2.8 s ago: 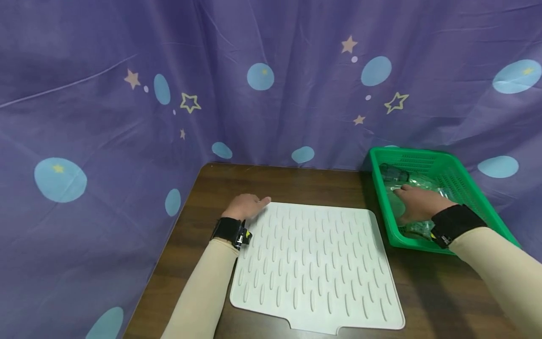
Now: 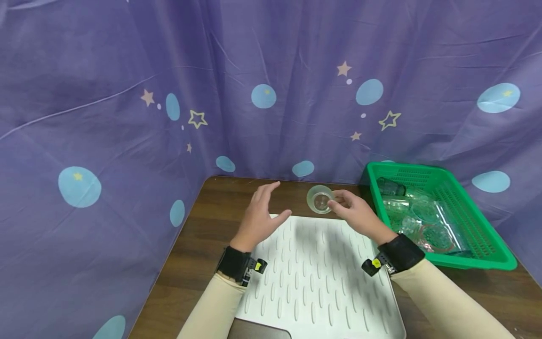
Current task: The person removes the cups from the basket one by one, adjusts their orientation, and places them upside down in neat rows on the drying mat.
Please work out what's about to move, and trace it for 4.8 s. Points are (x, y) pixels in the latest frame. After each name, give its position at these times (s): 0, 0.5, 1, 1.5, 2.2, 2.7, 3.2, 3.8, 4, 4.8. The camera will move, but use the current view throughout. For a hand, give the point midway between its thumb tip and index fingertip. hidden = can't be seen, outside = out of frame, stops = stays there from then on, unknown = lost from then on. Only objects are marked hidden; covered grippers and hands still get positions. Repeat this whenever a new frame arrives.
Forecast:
frosted pale green cup: (320, 199) (302, 208) (294, 217) (281, 211) (275, 216) (273, 215) stops
left hand: (290, 198) (304, 210) (306, 216) (291, 210) (283, 217) (281, 217) (280, 217) (279, 216) (279, 217) (268, 212)
right hand: (335, 200) (316, 208) (311, 214) (325, 219) (331, 223) (327, 228) (339, 214) (381, 201) (389, 201) (405, 200)

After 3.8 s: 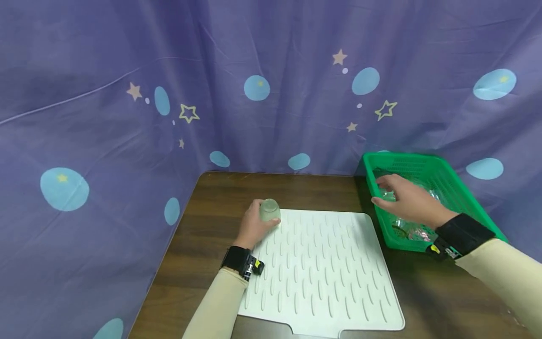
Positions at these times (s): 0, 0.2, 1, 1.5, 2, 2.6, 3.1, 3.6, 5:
ribbed green glass cup: (390, 196) (390, 196) (390, 196) (390, 197) (388, 195) (388, 195) (386, 193) (386, 191) (409, 181)
left hand: (277, 212) (277, 212) (265, 208) (253, 211) (249, 211) (248, 211) (247, 210) (248, 211) (244, 208)
right hand: (380, 193) (387, 193) (402, 191) (393, 194) (392, 196) (393, 195) (392, 194) (392, 194) (419, 182)

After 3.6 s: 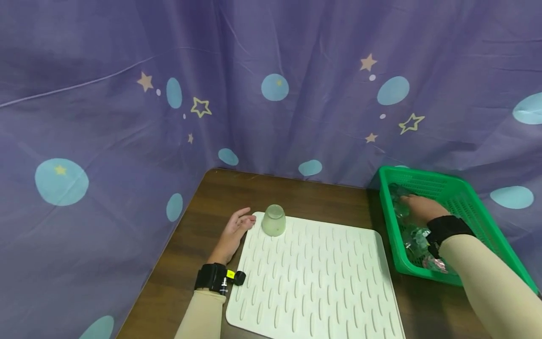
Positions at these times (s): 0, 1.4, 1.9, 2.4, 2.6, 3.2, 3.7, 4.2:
ribbed green glass cup: (402, 208) (433, 203) (435, 195) (396, 198) (380, 207) (331, 238) (321, 249) (317, 249)
left hand: (254, 216) (250, 212) (254, 202) (294, 215) (307, 222) (323, 238) (322, 250) (318, 252)
right hand: (408, 212) (442, 204) (443, 195) (410, 203) (394, 210) (344, 239) (332, 246) (329, 240)

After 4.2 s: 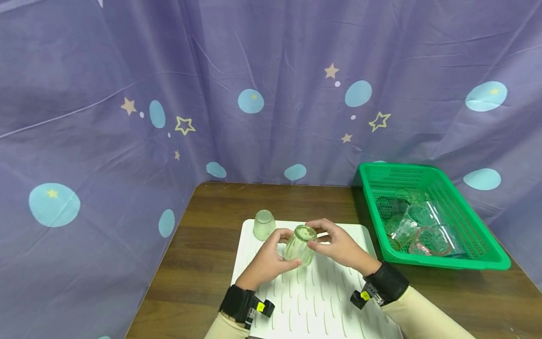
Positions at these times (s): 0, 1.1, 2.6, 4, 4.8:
ribbed green glass cup: (301, 245) (301, 226) stops
left hand: (304, 248) (251, 207) (248, 207) (240, 218) (239, 217)
right hand: (312, 236) (309, 221) (330, 199) (430, 209) (398, 206)

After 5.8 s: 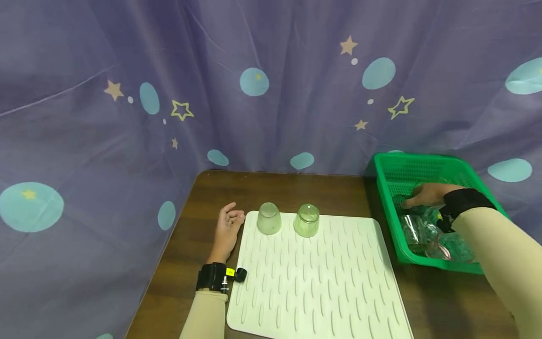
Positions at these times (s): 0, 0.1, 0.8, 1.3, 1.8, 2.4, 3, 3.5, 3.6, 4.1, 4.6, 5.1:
dark gray glass cup: (403, 203) (404, 204) (405, 205) (407, 206) (407, 206) (408, 208) (411, 210) (413, 206) (414, 199) (382, 187) (328, 219) (316, 233)
clear yellow-green glass cup: (421, 191) (423, 190) (437, 186) (435, 188) (436, 189) (439, 190) (441, 195) stops
left hand: (243, 210) (243, 210) (244, 211) (244, 211) (244, 211) (245, 214) (244, 213) (244, 202) (245, 199) (276, 202) (306, 219) (318, 228)
right hand: (415, 200) (416, 202) (415, 204) (416, 205) (416, 206) (418, 207) (419, 208) (425, 197) (426, 192) (391, 190) (344, 225) (332, 240)

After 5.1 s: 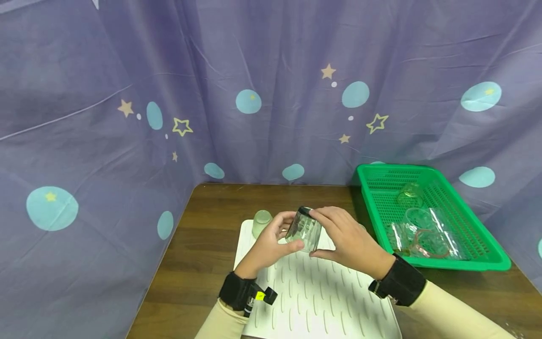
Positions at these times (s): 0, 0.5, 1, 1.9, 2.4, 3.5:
dark gray glass cup: (304, 230) (310, 237) (317, 234) (340, 228) stops
left hand: (306, 227) (311, 237) (303, 232) (253, 205) stops
right hand: (318, 237) (323, 223) (328, 225) (346, 224) (347, 224) (355, 213)

